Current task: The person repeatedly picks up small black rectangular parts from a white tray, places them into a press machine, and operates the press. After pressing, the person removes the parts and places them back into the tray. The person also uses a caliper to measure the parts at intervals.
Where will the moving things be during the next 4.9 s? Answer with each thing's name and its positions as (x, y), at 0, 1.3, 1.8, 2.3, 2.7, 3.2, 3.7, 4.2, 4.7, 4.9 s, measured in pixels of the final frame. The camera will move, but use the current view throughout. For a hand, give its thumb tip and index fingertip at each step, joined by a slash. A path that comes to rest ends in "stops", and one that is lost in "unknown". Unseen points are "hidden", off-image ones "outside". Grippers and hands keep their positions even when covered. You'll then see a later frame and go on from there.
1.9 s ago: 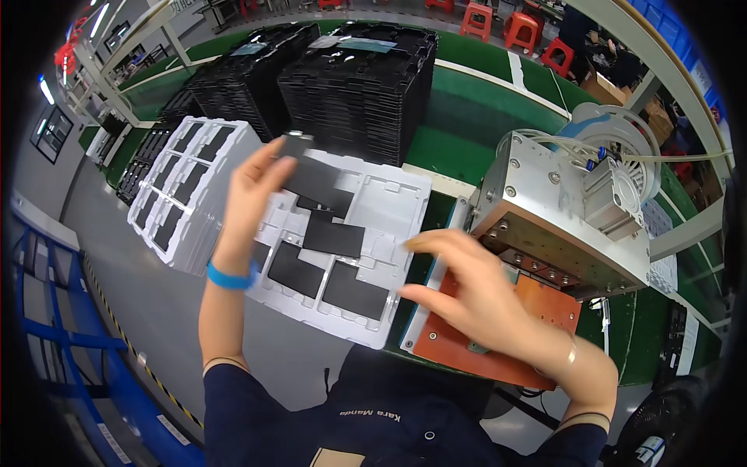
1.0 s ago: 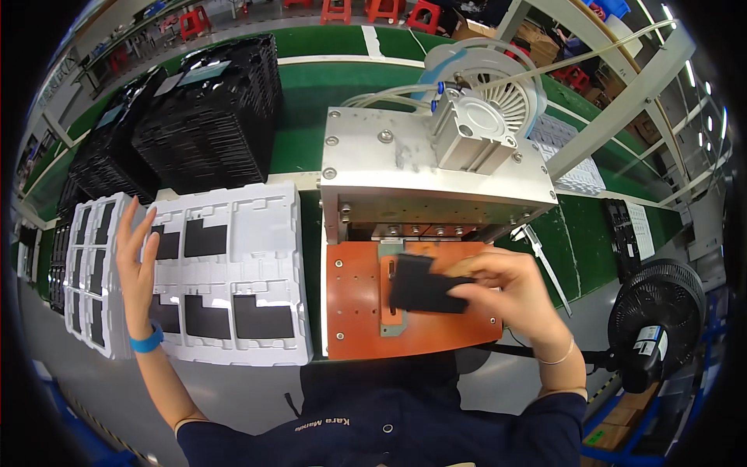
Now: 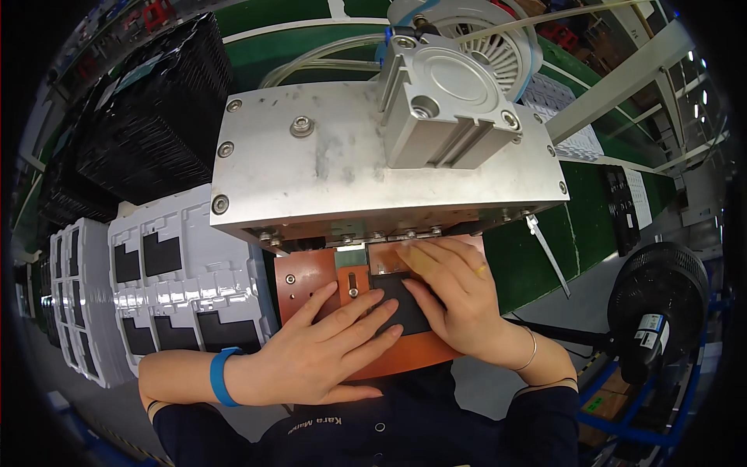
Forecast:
black L-shaped flat part: (404, 306) (405, 281) (408, 290) (407, 293) (410, 294) (404, 280) (370, 327) (206, 242) stops
black L-shaped flat part: (175, 336) (175, 336) (175, 336) (175, 336) (175, 336) (175, 336) (175, 336) (175, 336) (191, 344) (194, 336)
left hand: (379, 395)/(391, 334) (378, 387)/(390, 319) (379, 388)/(393, 320) (380, 389)/(395, 321) (380, 389)/(391, 324) (378, 379)/(393, 319) (323, 338)/(318, 314) (188, 238)/(181, 228) (192, 314)/(182, 319) (196, 312)/(183, 319)
right hand: (412, 285)/(399, 258) (419, 315)/(420, 286) (422, 321)/(429, 294) (421, 320)/(432, 296) (419, 320)/(435, 299) (422, 316)/(432, 294) (402, 336)/(419, 302) (354, 366)/(346, 344) (169, 265)/(170, 235) (172, 259)/(172, 223)

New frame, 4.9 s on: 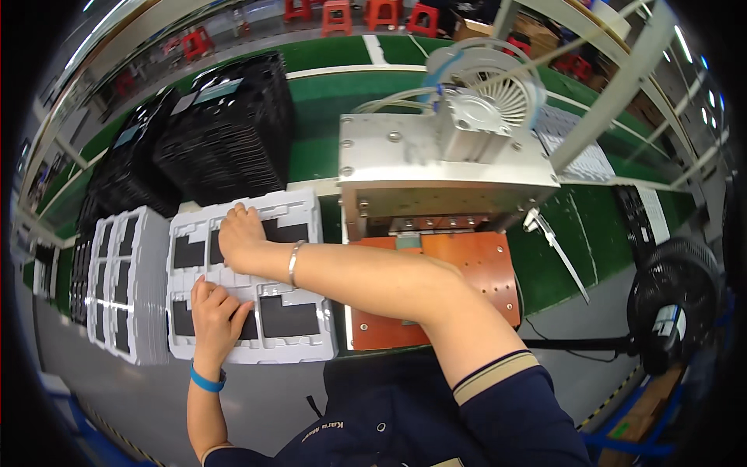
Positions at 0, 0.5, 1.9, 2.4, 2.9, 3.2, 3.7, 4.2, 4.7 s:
black L-shaped flat part: (218, 246) (216, 244) (444, 296) (444, 295) (447, 280) (442, 264) (446, 276) (445, 287) (447, 284)
black L-shaped flat part: (245, 325) (234, 322) (291, 269) stops
left hand: (250, 304)/(236, 309) (231, 301)/(220, 310) (423, 368)/(439, 318) (421, 368)/(437, 318) (419, 366)/(431, 308) (422, 351)/(429, 296) (422, 351)/(431, 301) (418, 357)/(430, 306) (421, 348)/(433, 295)
right hand: (228, 260)/(231, 229) (223, 243)/(218, 225) (449, 294)/(436, 269) (446, 288)/(430, 269) (455, 312)/(458, 282) (453, 298)/(456, 270) (453, 304)/(458, 280) stops

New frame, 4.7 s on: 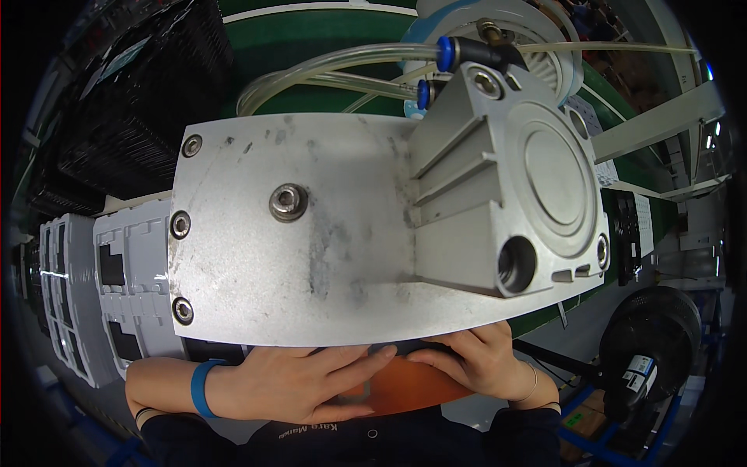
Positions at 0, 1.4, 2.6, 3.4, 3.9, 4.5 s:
black L-shaped flat part: (406, 346) (472, 376) (355, 415) (383, 439) (382, 384) (388, 394)
silver digital caliper: (561, 312) (561, 312) (561, 312) (559, 276) (557, 274) (504, 371)
left hand: (368, 410)/(387, 352) (382, 361)/(383, 342) (307, 387)/(301, 378) (364, 402)/(369, 369) (386, 353)/(387, 337) (383, 366)/(383, 347)
right hand: (412, 356)/(424, 335) (472, 342)/(496, 321) (446, 339)/(461, 306) (550, 264)/(562, 245) (550, 284)/(564, 264) (475, 357)/(512, 323)

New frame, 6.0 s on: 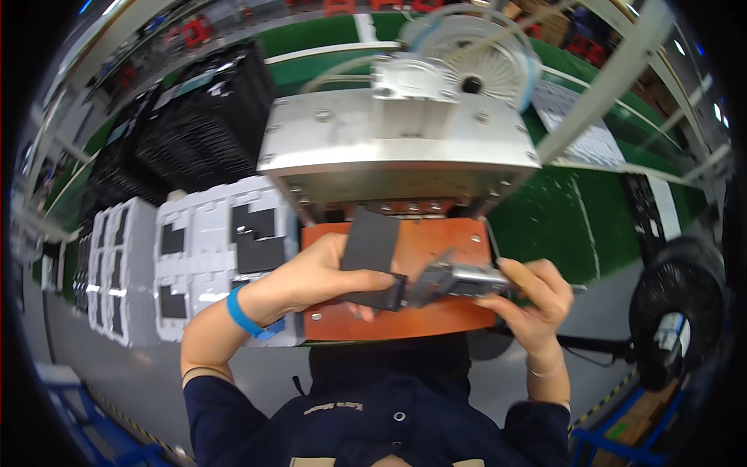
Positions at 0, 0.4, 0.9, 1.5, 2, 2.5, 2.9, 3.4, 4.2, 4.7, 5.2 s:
black L-shaped flat part: (371, 257) (202, 210) (210, 228) stops
black L-shaped flat part: (260, 253) (260, 253) (260, 253) (280, 265) (419, 285) (411, 289) (411, 283) (410, 286) (413, 259) (414, 263) (418, 273)
silver digital caliper: (476, 280) (559, 246) (548, 240) (535, 227) stops
left hand: (386, 278)/(392, 275) (197, 222)/(203, 204) (236, 264)/(226, 234) (288, 295)/(300, 252) (404, 337)/(422, 295) (408, 350)/(425, 311) (410, 355)/(422, 308) (405, 350)/(418, 307) (394, 364)/(407, 284) (397, 360)/(406, 289) (397, 360)/(405, 291)
right hand: (480, 302)/(505, 262) (560, 250)/(575, 230) (549, 236)/(560, 227) (562, 241)/(573, 225) (457, 265)/(456, 253) (424, 287)/(411, 256) (431, 277)/(422, 257) (423, 285)/(410, 260) (426, 289)/(427, 260) (425, 293)/(426, 264) (424, 296)/(428, 267)

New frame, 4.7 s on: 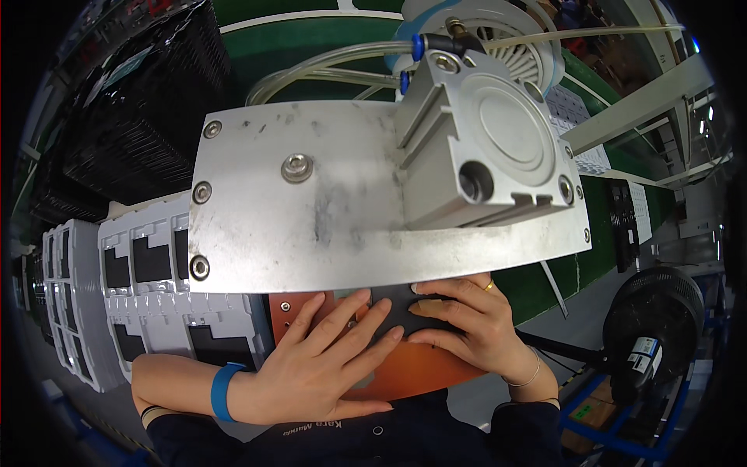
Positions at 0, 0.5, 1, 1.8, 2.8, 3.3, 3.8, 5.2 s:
black L-shaped flat part: (403, 311) (407, 322) (410, 332) (411, 333) (411, 333) (411, 334) (412, 335) (414, 312)
right hand: (415, 340)/(417, 310) (413, 342)/(418, 314) (416, 350)/(421, 316) (415, 350)/(419, 312) (415, 350)/(420, 310) (416, 350)/(420, 311) (416, 350)/(419, 310) (430, 336)/(445, 322)

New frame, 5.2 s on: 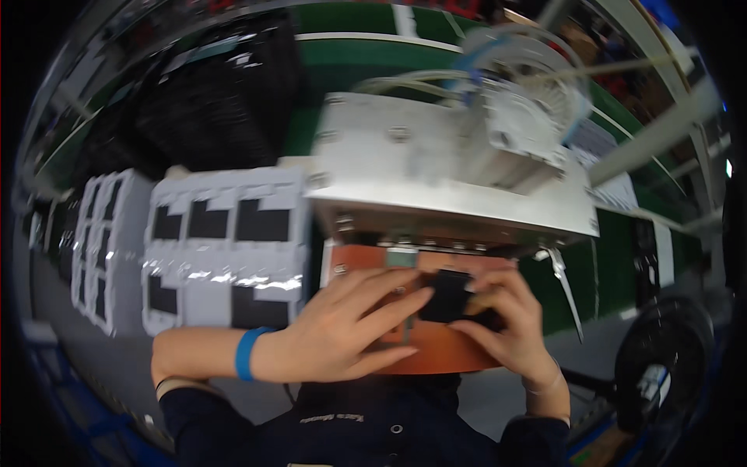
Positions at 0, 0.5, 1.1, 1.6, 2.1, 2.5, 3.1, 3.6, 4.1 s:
black L-shaped flat part: (448, 299) (211, 288) (205, 303) stops
black L-shaped flat part: (259, 311) (259, 311) (258, 308) (475, 315) (436, 320) (435, 319) (441, 313) (441, 290) (440, 300)
black L-shaped flat part: (162, 297) (162, 297) (179, 298) (229, 266) (232, 258) stops
left hand: (410, 358)/(428, 295) (195, 301)/(196, 284) (178, 274)/(173, 275) (241, 233)/(226, 242) (389, 388)/(412, 342) (393, 396)/(420, 342) (391, 397)/(417, 337) (400, 375)/(420, 317) (401, 374)/(417, 322)
right hand: (459, 325)/(474, 310) (346, 358)/(342, 315) (278, 320)/(282, 292) (487, 323)/(488, 291) (446, 303)/(438, 286) (443, 307)/(433, 279) (446, 344)/(454, 312) (446, 326)/(455, 295) (445, 328)/(453, 303)

